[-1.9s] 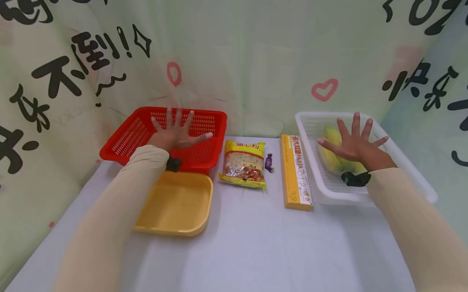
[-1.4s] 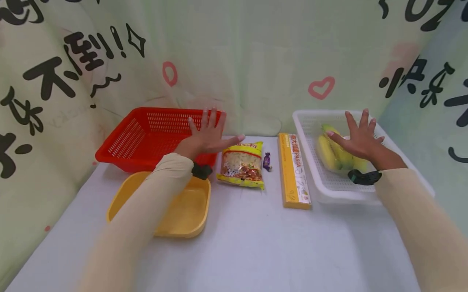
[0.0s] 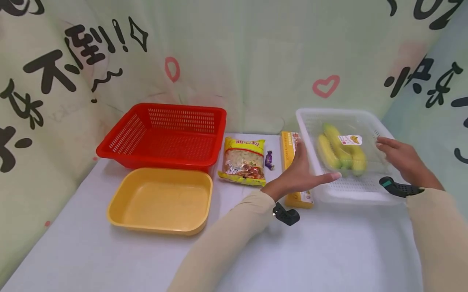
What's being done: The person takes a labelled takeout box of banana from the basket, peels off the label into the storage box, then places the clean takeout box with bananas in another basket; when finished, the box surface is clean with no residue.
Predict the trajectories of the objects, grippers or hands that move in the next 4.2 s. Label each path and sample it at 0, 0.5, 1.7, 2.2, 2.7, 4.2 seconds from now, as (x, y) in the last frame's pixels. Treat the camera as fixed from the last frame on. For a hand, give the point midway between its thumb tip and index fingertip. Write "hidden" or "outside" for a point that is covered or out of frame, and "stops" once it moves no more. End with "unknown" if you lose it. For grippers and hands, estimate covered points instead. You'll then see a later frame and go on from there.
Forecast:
clear plastic takeout box of bananas: (344, 149) hidden hidden (346, 145) (349, 138) (323, 140)
white sticker label with banana picture: (350, 140) hidden hidden (355, 133) (359, 126) (331, 125)
left hand: (322, 153) (331, 164) (330, 167) (331, 167) (329, 167) (276, 122)

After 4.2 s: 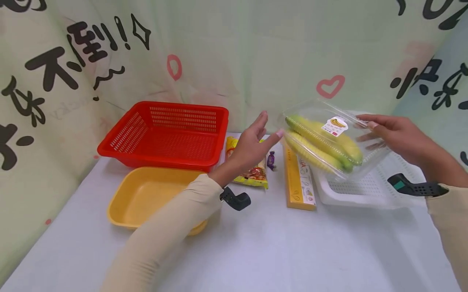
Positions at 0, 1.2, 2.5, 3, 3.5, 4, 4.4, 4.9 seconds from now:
clear plastic takeout box of bananas: (327, 141) (285, 169) (266, 215) (265, 223) stops
white sticker label with banana picture: (335, 127) (293, 154) (270, 203) (268, 212) (270, 215) stops
left hand: (279, 122) (257, 145) (238, 202) (236, 216) (241, 221) (241, 221) unknown
right hand: (363, 122) (316, 142) (288, 177) (283, 185) (282, 188) (280, 186) (274, 190) (272, 200)

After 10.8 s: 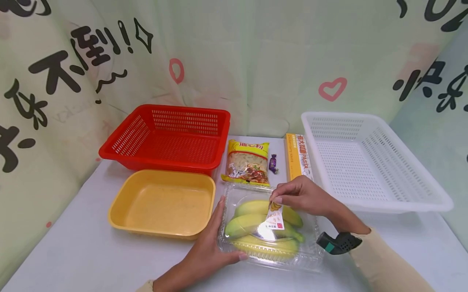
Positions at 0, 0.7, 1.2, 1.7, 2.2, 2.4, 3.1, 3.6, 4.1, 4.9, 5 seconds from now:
white sticker label with banana picture: (275, 217) (276, 216) (276, 216) (277, 216) (278, 216) (279, 216) (280, 215) (281, 214) stops

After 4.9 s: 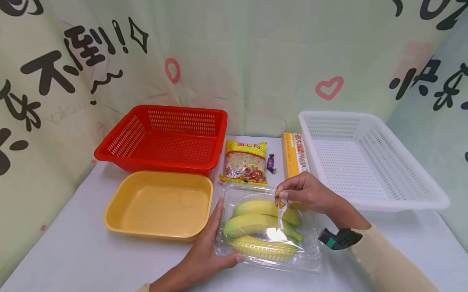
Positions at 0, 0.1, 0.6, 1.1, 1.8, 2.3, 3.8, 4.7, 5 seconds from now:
white sticker label with banana picture: (282, 211) (281, 211) (285, 199) (279, 201) (273, 180) (255, 181) (211, 186) (194, 198) (192, 197)
right hand: (283, 196) (282, 195) (286, 185) (284, 185) (283, 167) (267, 170) (218, 174) (207, 189) (206, 189)

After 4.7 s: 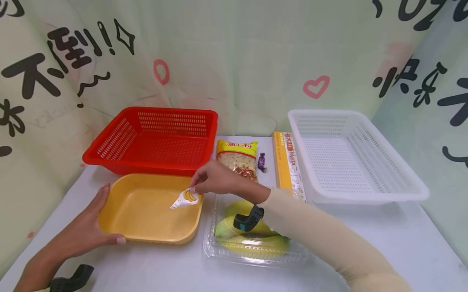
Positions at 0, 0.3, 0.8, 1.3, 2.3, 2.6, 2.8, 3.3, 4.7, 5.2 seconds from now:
white sticker label with banana picture: (186, 199) (184, 198) (179, 200) (179, 201) (191, 207) stops
left hand: (130, 207) (132, 207) (133, 208) (132, 208) (133, 207) (133, 206) (139, 203) (165, 203) (228, 233) (231, 226)
right hand: (199, 189) (198, 190) (193, 191) (193, 192) (202, 185) (217, 178) (228, 176) (255, 182) (309, 220) (306, 226)

